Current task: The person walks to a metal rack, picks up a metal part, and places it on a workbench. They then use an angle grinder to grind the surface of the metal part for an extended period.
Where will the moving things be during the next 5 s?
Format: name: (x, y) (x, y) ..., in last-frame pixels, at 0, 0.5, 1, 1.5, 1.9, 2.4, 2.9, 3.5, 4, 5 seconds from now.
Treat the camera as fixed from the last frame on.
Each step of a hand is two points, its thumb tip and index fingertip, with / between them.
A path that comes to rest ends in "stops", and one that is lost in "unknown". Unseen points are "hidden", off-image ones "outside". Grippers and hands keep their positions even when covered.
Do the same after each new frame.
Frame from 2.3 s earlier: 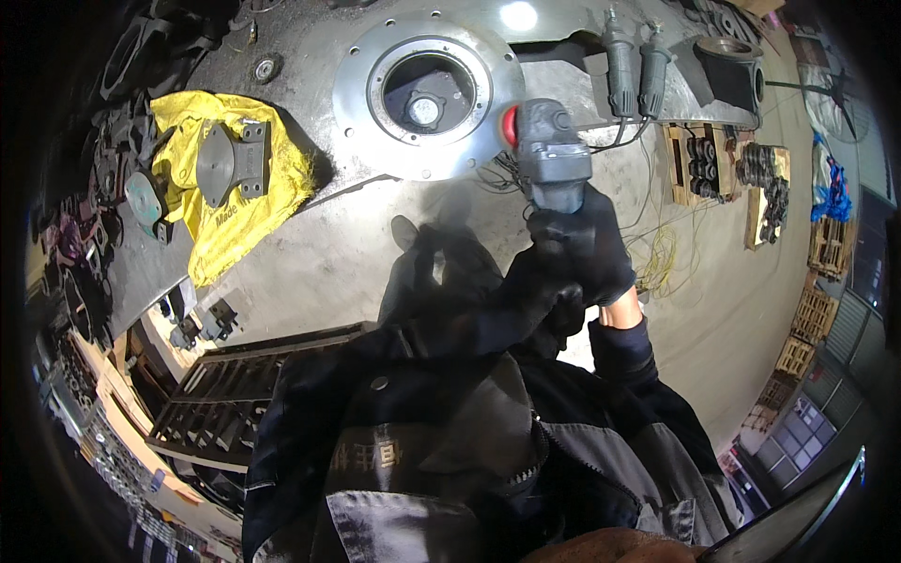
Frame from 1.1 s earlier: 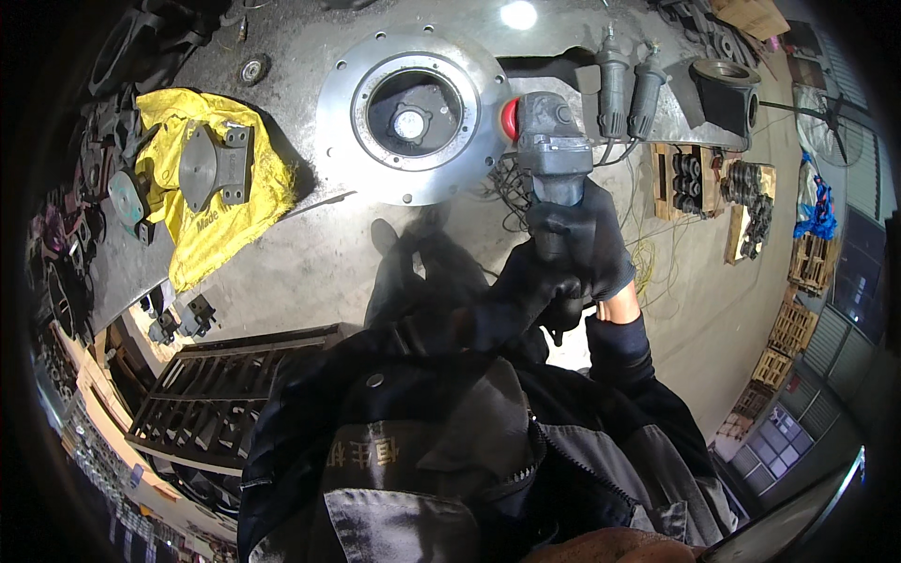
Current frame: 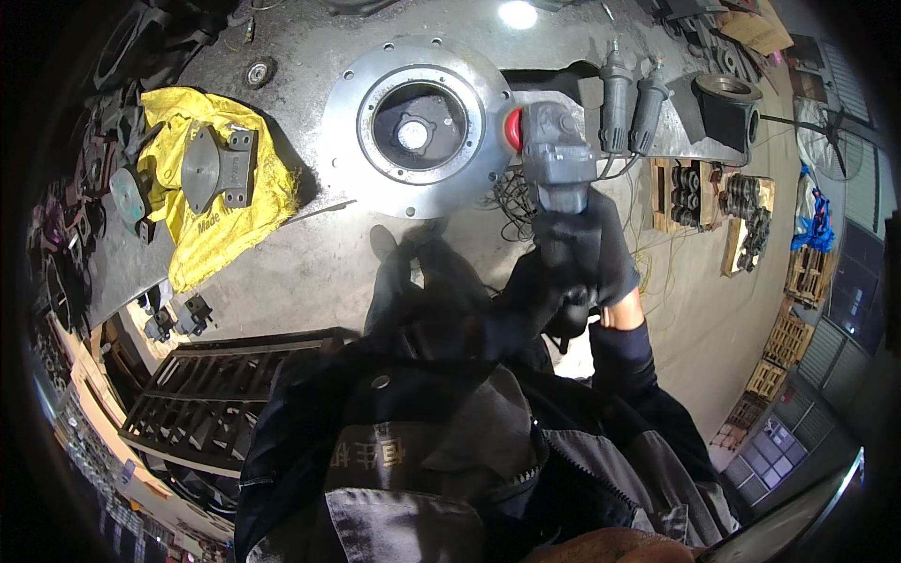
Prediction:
grey angle grinder with red wheel: (562, 193) (559, 178) (559, 172) (557, 153) (535, 127) (518, 110) (509, 101) (508, 95) (483, 93) (441, 99)
left hand: (581, 279)/(588, 267) (586, 272)/(583, 266) (591, 261)/(588, 252) (582, 250)/(582, 240) (545, 230)/(561, 212) (534, 223)/(548, 212) (519, 226)/(535, 201) (510, 208)/(528, 199) (492, 201)/(510, 176) (481, 207)/(485, 179)
right hand: (555, 216)/(543, 202) (552, 196)/(546, 184) (544, 195)/(541, 176) (537, 180)/(538, 159) (514, 167)/(513, 149) (495, 140)/(499, 134) (486, 132)/(488, 124) (480, 125)/(491, 109) (459, 119)/(467, 106) (418, 129)/(427, 112)

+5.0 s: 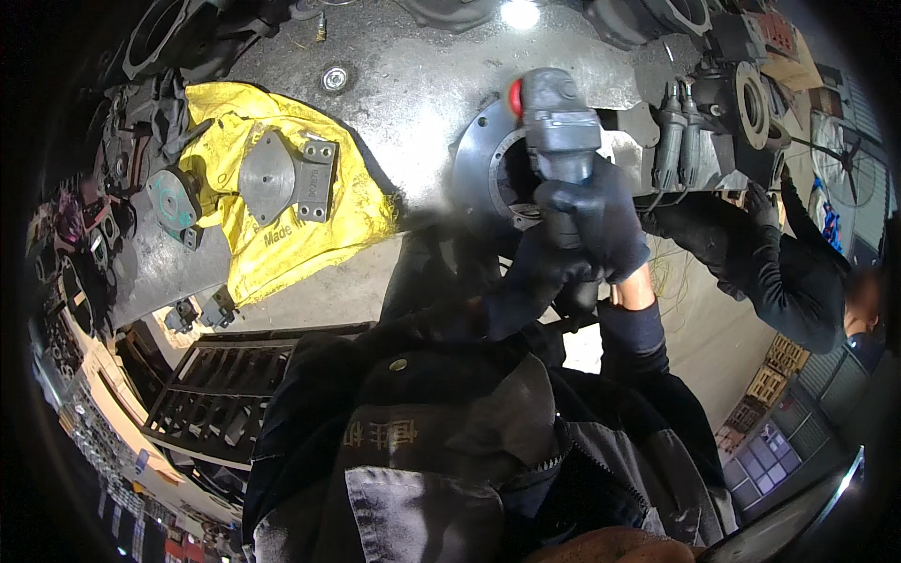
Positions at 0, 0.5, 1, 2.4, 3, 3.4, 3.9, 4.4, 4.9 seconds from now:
grey angle grinder with red wheel: (565, 160) (535, 179) (620, 187) (609, 178) (619, 241) (618, 233) (613, 259) stops
left hand: (592, 263)/(589, 234) (569, 265)/(567, 243) (622, 276)/(625, 264) (614, 265)/(620, 255) (607, 339)/(611, 303) (595, 331)/(596, 296) (584, 342)/(588, 307) (581, 348)/(588, 308) (602, 345)/(605, 307)
right hand: (549, 191)/(549, 170) (529, 218)/(524, 202) (604, 220)/(604, 199) (594, 210)/(592, 196) (596, 268)/(595, 258) (596, 262)/(593, 253) (593, 275)/(593, 264) (593, 276)/(596, 257) (585, 280)/(590, 276)

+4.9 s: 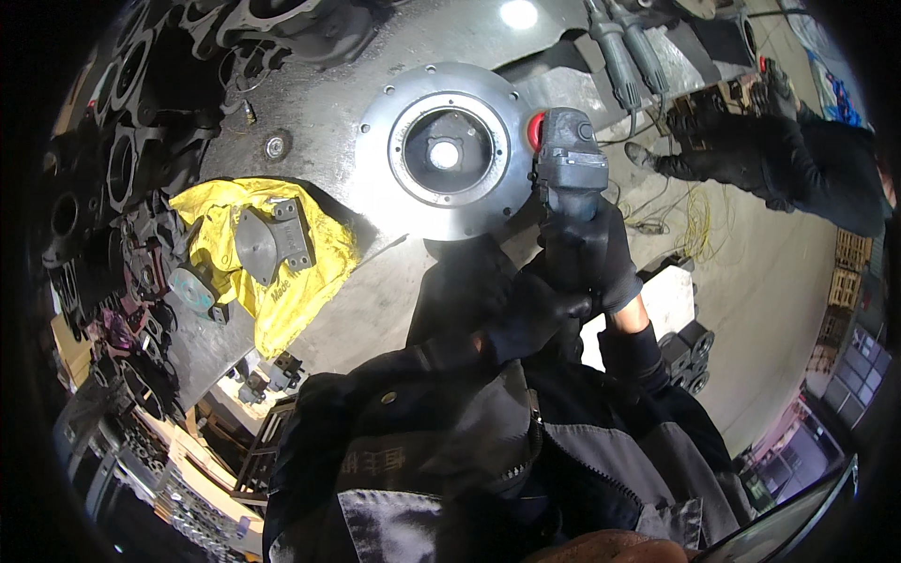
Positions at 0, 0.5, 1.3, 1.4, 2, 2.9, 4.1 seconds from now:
grey angle grinder with red wheel: (573, 197) (522, 123) (495, 108) (515, 113) (453, 112) (412, 147) (526, 190)
left hand: (589, 299)/(582, 255) (570, 246)/(571, 234) (542, 227)/(547, 239) (554, 234)/(559, 244) (508, 219)/(516, 214) (478, 224)/(485, 215) (529, 273)/(524, 268)
right hand: (549, 233)/(552, 227) (519, 153)/(508, 144) (490, 140)/(484, 131) (505, 141)/(500, 132) (442, 148)/(444, 142) (408, 191)/(416, 168) (509, 216)/(521, 202)

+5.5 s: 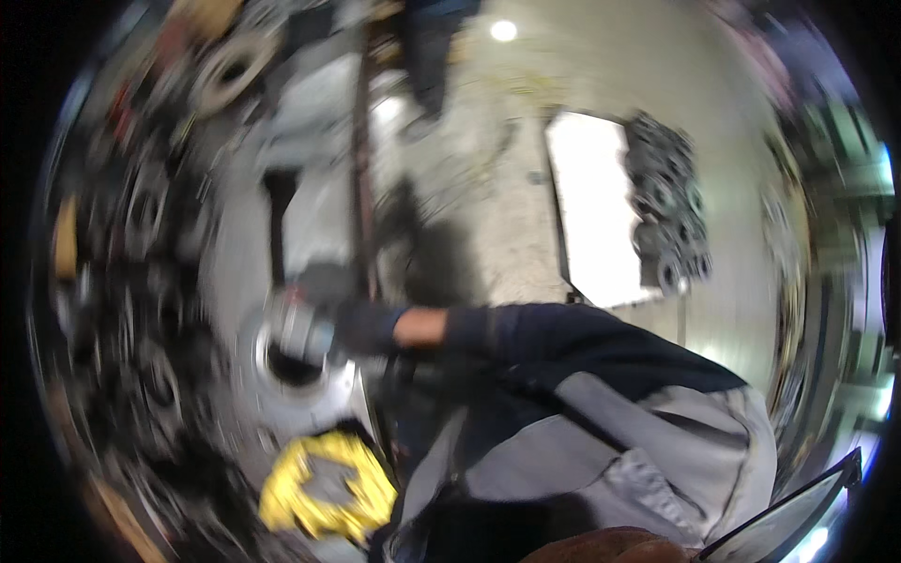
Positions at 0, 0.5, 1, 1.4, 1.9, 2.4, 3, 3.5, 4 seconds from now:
grey angle grinder with red wheel: (327, 338) (287, 302) (327, 291) (381, 322) (385, 334) (306, 292) (299, 311) (310, 342) (304, 352)
left hand: (407, 363)/(400, 355) (359, 294)/(347, 288) (417, 284)/(392, 277) (470, 328)/(442, 316) (469, 355)/(434, 343) (400, 293)/(367, 284) (384, 298)/(375, 292) (385, 332)/(365, 327) (376, 329)/(367, 323)
right hand: (341, 352)/(342, 339) (301, 310)/(300, 305) (340, 306)/(341, 307) (397, 342)/(391, 334) (403, 365)/(393, 361) (321, 302)/(323, 300) (315, 327)/(311, 323) (328, 352)/(327, 351) (323, 364)/(322, 362)

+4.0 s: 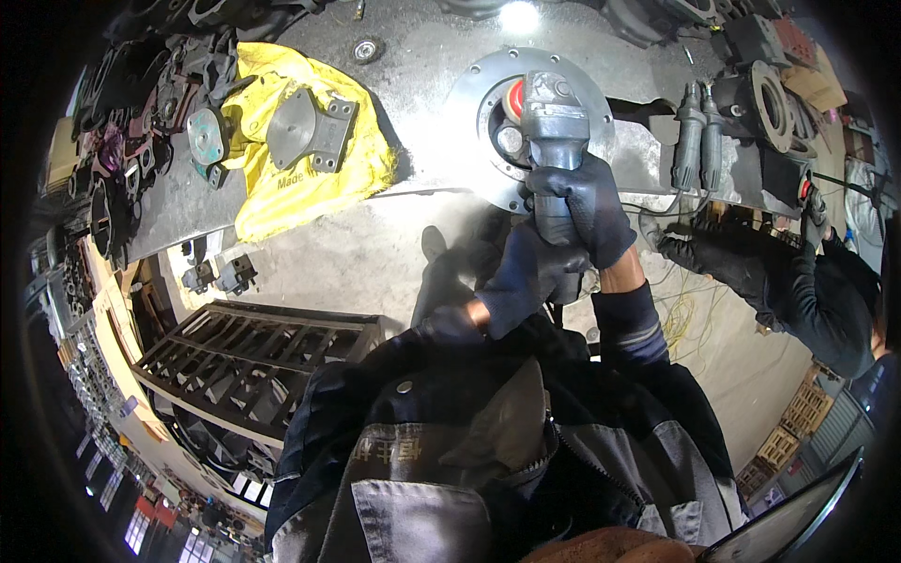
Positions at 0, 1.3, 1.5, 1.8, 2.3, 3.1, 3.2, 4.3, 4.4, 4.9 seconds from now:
grey angle grinder with red wheel: (556, 152) (539, 189) (533, 176) (529, 178) (540, 209) (548, 213) (551, 214) (577, 205) (574, 208) (528, 207)
left hand: (585, 254)/(583, 237) (572, 264)/(569, 255) (566, 255)/(565, 249) (563, 275)/(557, 259) (557, 307)/(554, 301) (563, 303)/(565, 293) (564, 302)/(568, 294) (578, 268)/(595, 278) (580, 271)/(593, 277) (553, 291)/(551, 274)
right hand: (543, 176)/(535, 170) (526, 219)/(525, 207) (522, 204)/(518, 199) (514, 207)/(511, 198) (519, 236)/(523, 223) (530, 239)/(536, 220) (534, 242)/(538, 222) (565, 233)/(567, 217) (560, 237)/(562, 218) (514, 240)/(517, 215)

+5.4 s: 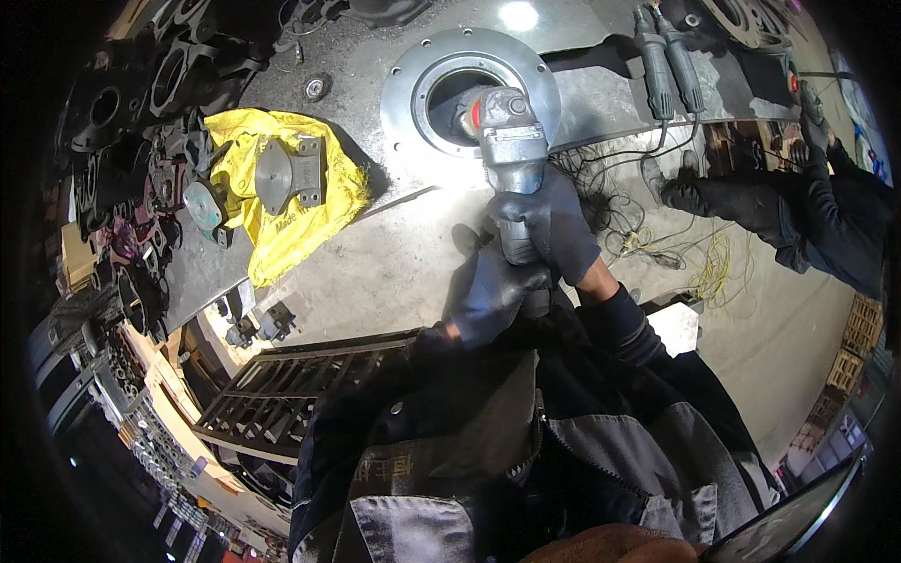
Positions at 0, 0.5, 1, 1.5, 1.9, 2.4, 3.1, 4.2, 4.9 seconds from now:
grey angle grinder with red wheel: (517, 173) (524, 136) (496, 118) (479, 141) (513, 118) (535, 154) (503, 181) (494, 157) (498, 136)
left hand: (543, 263)/(541, 248) (566, 225)/(562, 211) (567, 204)/(556, 183) (542, 217)/(530, 190) (575, 202)/(565, 185) (516, 236)/(534, 210) (550, 265)/(545, 250) (569, 223)/(553, 204) (578, 217)/(561, 192)
right hand: (502, 205)/(503, 190) (515, 168)/(511, 163) (494, 141)/(487, 146) (483, 181)/(479, 175) (505, 149)/(500, 139) (525, 185)/(524, 182) (491, 213)/(493, 195) (491, 192)/(491, 168) (496, 173)/(495, 153)

